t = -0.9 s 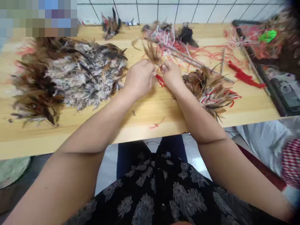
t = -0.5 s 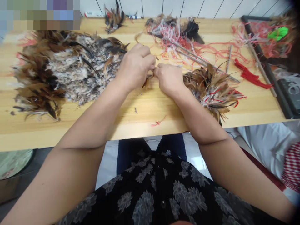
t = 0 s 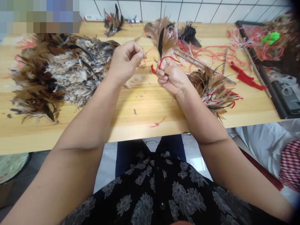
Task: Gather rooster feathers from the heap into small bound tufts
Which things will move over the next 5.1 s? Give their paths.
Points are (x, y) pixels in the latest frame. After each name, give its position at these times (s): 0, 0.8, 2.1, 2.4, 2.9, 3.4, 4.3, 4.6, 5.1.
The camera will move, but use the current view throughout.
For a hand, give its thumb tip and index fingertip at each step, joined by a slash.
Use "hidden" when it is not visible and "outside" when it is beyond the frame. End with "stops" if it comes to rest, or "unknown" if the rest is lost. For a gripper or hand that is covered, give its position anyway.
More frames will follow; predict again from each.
brown feather tuft with black plume: (161, 41) (157, 47) (157, 49) (157, 56) (141, 75) (157, 48) (142, 81) (155, 46) (159, 45)
red binding string: (168, 58) (163, 62) (158, 66) (161, 68) (149, 66) (160, 65) (153, 68) (154, 66) (153, 63)
left hand: (152, 55)/(140, 58) (160, 63)/(151, 69) (149, 73)/(146, 72) (155, 78)/(148, 79) (150, 64)/(143, 65) (157, 68)/(153, 72) (153, 70)/(147, 72) unknown
right hand: (155, 71)/(163, 68) (153, 65)/(158, 71) (165, 65)/(165, 69) (167, 67)/(167, 69) (152, 75)/(155, 78) (163, 67)/(164, 70) (154, 81)/(152, 85) (147, 69)/(157, 72) (145, 69)/(154, 68)

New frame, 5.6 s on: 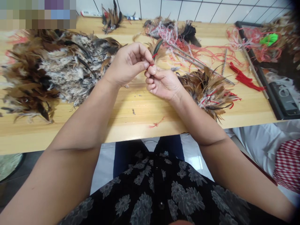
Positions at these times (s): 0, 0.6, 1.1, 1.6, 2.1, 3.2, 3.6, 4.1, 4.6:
red binding string: (153, 60) (149, 66) (154, 63) (153, 62) (155, 62) (149, 62) (150, 61) (152, 61) (154, 63)
left hand: (155, 61)/(147, 64) (154, 69)/(150, 66) (154, 71)/(151, 70) (148, 73)/(146, 66) (153, 66)/(144, 62) (154, 69)/(143, 62) (155, 65)/(147, 56) (152, 63)/(144, 59) (151, 63)/(143, 60)
right hand: (142, 70)/(152, 70) (147, 67)/(152, 71) (143, 70)/(151, 73) (146, 70)/(152, 71) (146, 69)/(152, 73) (146, 66)/(156, 69) stops

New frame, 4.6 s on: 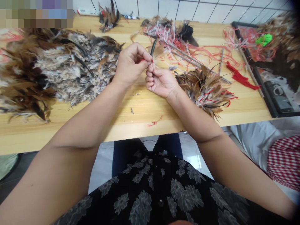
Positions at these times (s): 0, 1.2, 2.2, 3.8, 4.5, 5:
brown feather tuft with black plume: (155, 49) (150, 55) (150, 56) (149, 43) (177, 67) (194, 82)
left hand: (149, 62)/(141, 59) (148, 66)/(144, 61) (156, 56)/(142, 61) (150, 63)/(143, 54) unknown
right hand: (143, 65)/(152, 69) (153, 68)/(147, 65) (162, 64)/(153, 69) (170, 59)/(161, 51) unknown

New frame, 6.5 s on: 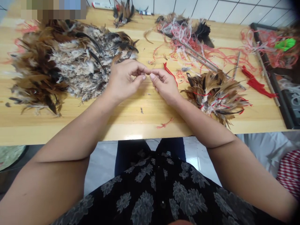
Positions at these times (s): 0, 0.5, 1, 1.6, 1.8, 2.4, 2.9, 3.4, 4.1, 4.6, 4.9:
small brown and gray feather bunch: (147, 74) (150, 83) (146, 75) (146, 79) (146, 80) (148, 80) (149, 75) (150, 63) (138, 59) (139, 63) (138, 62)
left hand: (151, 76)/(148, 76) (158, 79)/(148, 75) (147, 68)/(141, 67) (135, 83)/(132, 79) (135, 82)/(132, 80) (143, 79)/(140, 80) (143, 80)/(147, 82) (145, 77)/(144, 78) (155, 73)/(140, 73) (157, 69)/(140, 75) (156, 73)/(139, 75)
right hand: (142, 70)/(143, 74) (148, 79)/(144, 82) (134, 83)/(143, 84) (141, 71)/(149, 82) (144, 72)/(149, 82) (142, 75)/(145, 82) (137, 81)/(143, 88) (142, 71)/(148, 83) (136, 75)/(146, 86) (132, 74)/(146, 85) (134, 74)/(144, 83)

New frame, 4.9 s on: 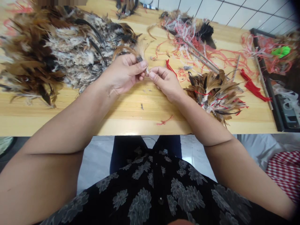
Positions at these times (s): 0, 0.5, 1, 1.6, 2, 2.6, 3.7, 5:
small brown and gray feather bunch: (142, 56) (151, 58) (152, 58) (151, 59) (152, 59) (151, 58) (154, 55) (150, 56)
left hand: (159, 68)/(141, 70) (138, 62)/(132, 62) (132, 82)/(123, 80) (142, 68)/(138, 65) (142, 70)/(141, 67) (157, 73)/(142, 73) (119, 78)/(108, 74) (146, 75)/(141, 70)

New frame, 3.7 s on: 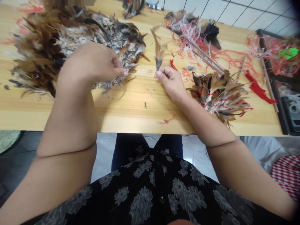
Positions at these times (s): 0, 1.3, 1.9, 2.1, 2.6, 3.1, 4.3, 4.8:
left hand: (124, 76)/(113, 72) (151, 74)/(146, 69) (145, 70)/(145, 66) (124, 52)/(129, 52) (124, 72)/(121, 69) (117, 65)/(120, 67) (141, 71)/(144, 68) (148, 76)/(150, 77)

